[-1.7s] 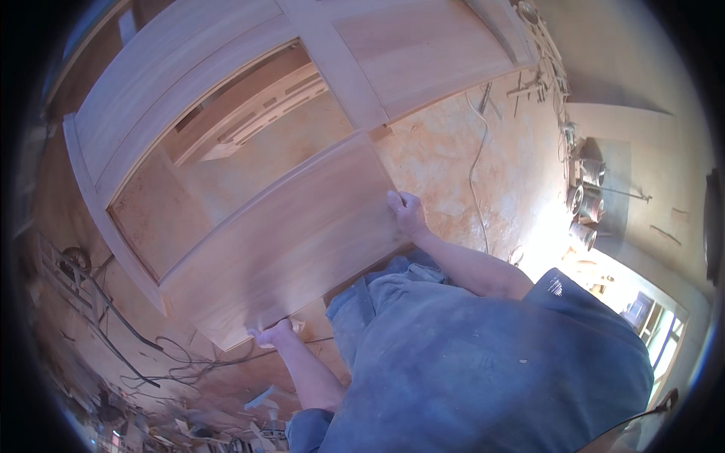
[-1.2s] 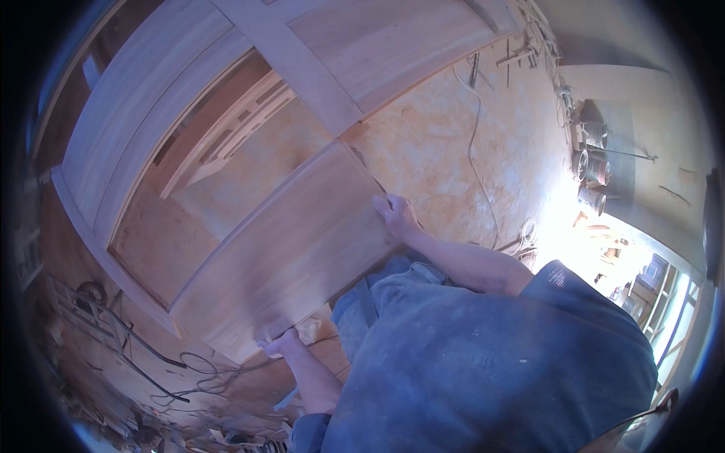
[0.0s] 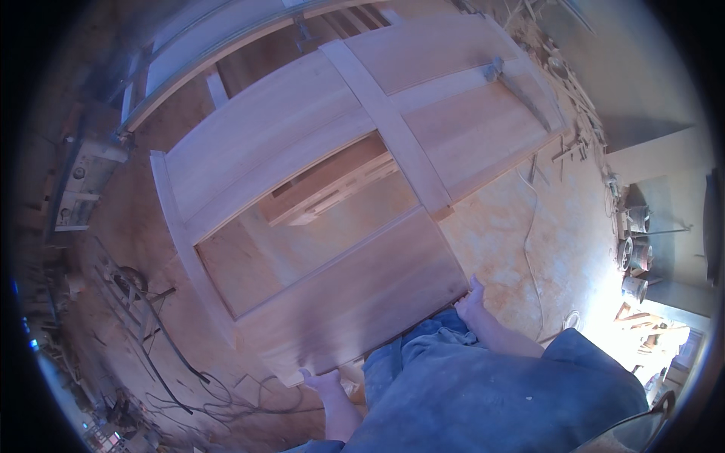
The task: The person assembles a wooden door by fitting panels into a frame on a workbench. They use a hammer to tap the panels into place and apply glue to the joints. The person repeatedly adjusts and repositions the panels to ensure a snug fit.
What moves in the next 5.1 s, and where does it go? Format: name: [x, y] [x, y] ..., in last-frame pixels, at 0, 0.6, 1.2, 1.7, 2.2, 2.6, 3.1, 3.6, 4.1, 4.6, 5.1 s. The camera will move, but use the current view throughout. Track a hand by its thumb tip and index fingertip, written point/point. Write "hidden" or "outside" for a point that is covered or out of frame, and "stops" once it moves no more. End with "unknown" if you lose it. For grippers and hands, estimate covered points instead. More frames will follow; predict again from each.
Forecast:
light wooden door panel: [357, 294] [344, 305] [341, 311] [329, 304] [340, 282] [353, 270] stops
wooden-handled hammer: [513, 85] [513, 85] [513, 85] [513, 85] [513, 85] [513, 85] [513, 85] [527, 94] [504, 214] [422, 347] [418, 345]
left hand: [300, 368]/[311, 353] [301, 369]/[313, 364] [205, 288]/[219, 284] [218, 290]/[216, 285] [210, 292]/[210, 287] [209, 278]/[205, 277] [317, 155]/[294, 143] [321, 161]/[292, 142] [325, 162]/[293, 141] [309, 162]/[292, 141] [303, 166]/[286, 144]
right hand: [473, 275]/[462, 276] [458, 304]/[440, 297] [429, 312]/[416, 304] [423, 315]/[409, 304] [431, 301]/[417, 290] [504, 239]/[509, 235] [526, 97]/[530, 87] [518, 100]/[518, 102] [505, 229]/[505, 234] [422, 340]/[425, 346] [416, 338]/[419, 342]

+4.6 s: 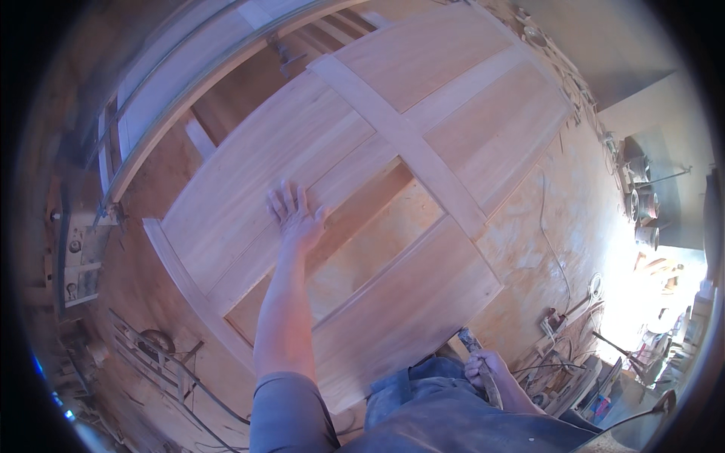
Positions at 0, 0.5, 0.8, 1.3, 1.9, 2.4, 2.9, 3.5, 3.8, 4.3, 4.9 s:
wooden-handled hammer: [483, 365] [478, 363] [473, 372] [461, 371] [460, 382] [408, 411] [381, 427] [393, 413] [367, 409] [363, 410] [357, 395]
left hand: [325, 209]/[298, 188] [318, 213]/[292, 192] [315, 213]/[291, 190] [305, 214]/[279, 188] [290, 215]/[278, 191] [239, 335]/[245, 334] [233, 336]/[236, 331] [241, 340]/[245, 335] stops
right hand: [476, 354]/[480, 359] [470, 353]/[473, 356] [461, 359]/[468, 365] [452, 356]/[458, 361] [459, 370]/[462, 373] [417, 388]/[422, 391] [379, 399]/[387, 403] [417, 376]/[419, 383] [393, 378]/[396, 386] [376, 380]/[380, 384] [370, 372]/[374, 378]

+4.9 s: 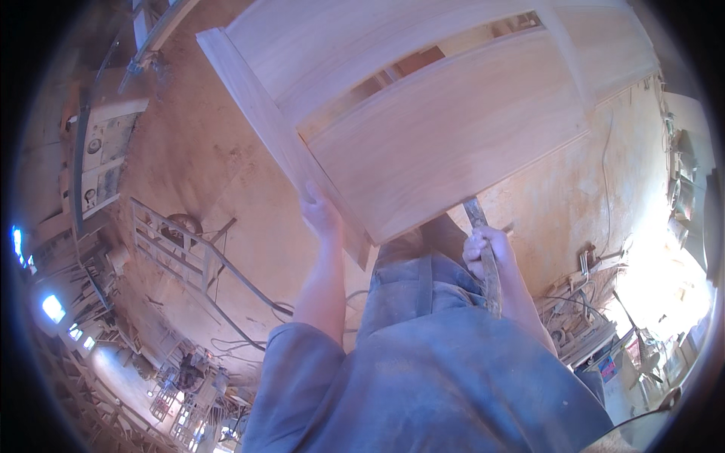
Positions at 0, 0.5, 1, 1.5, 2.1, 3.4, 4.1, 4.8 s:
wooden-handled hammer: [486, 251] [493, 249] [533, 262] [551, 225] [554, 207] [552, 208] [490, 264] [489, 248]
left hand: [309, 184]/[311, 188] [305, 189]/[300, 189] [313, 208]/[311, 209] [343, 125]/[304, 115] [420, 45]/[380, 12] [438, 69]/[404, 13] [362, 69]/[349, 32] [368, 62]/[353, 28]
right hand: [477, 234]/[482, 242] [485, 221]/[491, 227] [532, 229]/[537, 238] [550, 200]/[554, 207] [551, 184]/[555, 191] [547, 182]/[554, 191] [481, 239]/[492, 246] [476, 225]/[486, 232]

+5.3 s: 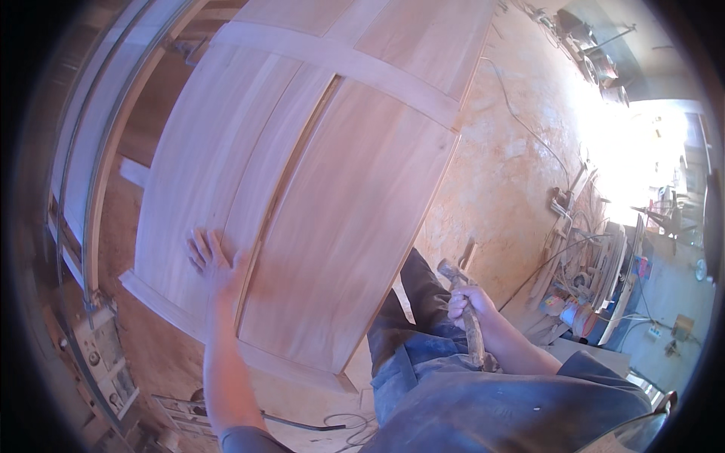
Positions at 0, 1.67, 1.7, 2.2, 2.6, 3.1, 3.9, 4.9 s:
wooden-handled hammer: [467, 308] [455, 282] [451, 285] [471, 316] [429, 352] [432, 347] [376, 379] [367, 378]
left hand: [243, 253]/[209, 232] [290, 239]/[238, 197] [291, 239]/[239, 197] [282, 233]/[237, 193] [268, 277]/[227, 240] [272, 285]/[231, 235] [273, 281]/[240, 231] [263, 283]/[231, 231]
right hand: [452, 291]/[460, 294] [440, 268]/[449, 270] [435, 269]/[444, 271] [455, 289]/[463, 293] [408, 339]/[415, 339] [420, 328]/[431, 333] [370, 362]/[377, 367] [361, 362]/[365, 366]

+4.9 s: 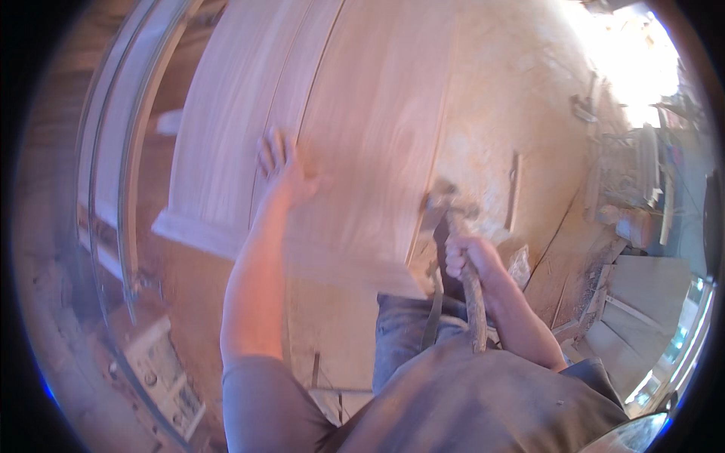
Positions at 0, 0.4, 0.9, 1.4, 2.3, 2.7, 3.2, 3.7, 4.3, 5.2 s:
wooden-handled hammer: [463, 260] [525, 167] [497, 67] [492, 52] [494, 27] [487, 36] [511, 87] [498, 138] [474, 301] [312, 247]
left hand: [326, 182]/[284, 135] [325, 179]/[275, 142] [327, 134]/[269, 128] [336, 140]/[277, 131] [355, 121]/[294, 108] [362, 107]/[303, 103] [322, 227]/[296, 276] [320, 248]/[310, 261] [342, 249]/[327, 248] [188, 222]/[170, 218]
right hand: [453, 241]/[458, 245] [497, 162]/[504, 167] [471, 72]/[479, 75] [467, 71]/[475, 72] [489, 72]/[498, 73] [490, 69]/[498, 70] [493, 102]/[502, 100] [471, 145]/[483, 144] [468, 253]/[475, 263] [331, 248]/[339, 238]

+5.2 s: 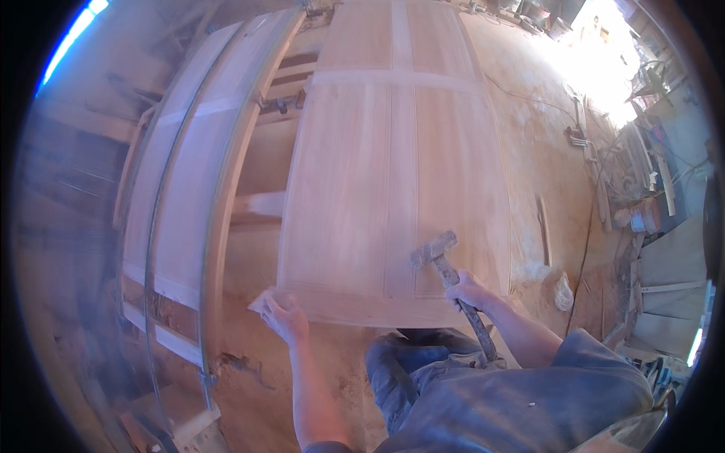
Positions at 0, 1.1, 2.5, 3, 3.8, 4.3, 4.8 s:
wooden-handled hammer: [455, 285] [437, 247] [437, 247] [437, 247] [470, 301] [511, 407] [550, 385]
left hand: [290, 299]/[266, 296] [316, 180]/[287, 170] [334, 105]/[310, 97] [374, 180]/[366, 156] [368, 268]/[354, 246] [445, 321]/[447, 291] [455, 307]/[465, 279]
right hand: [448, 294]/[449, 287] [445, 172]/[458, 158] [428, 158]/[438, 138] [430, 156]/[441, 141] [443, 311]/[443, 302] [493, 407]/[494, 403] [538, 385]/[537, 385]

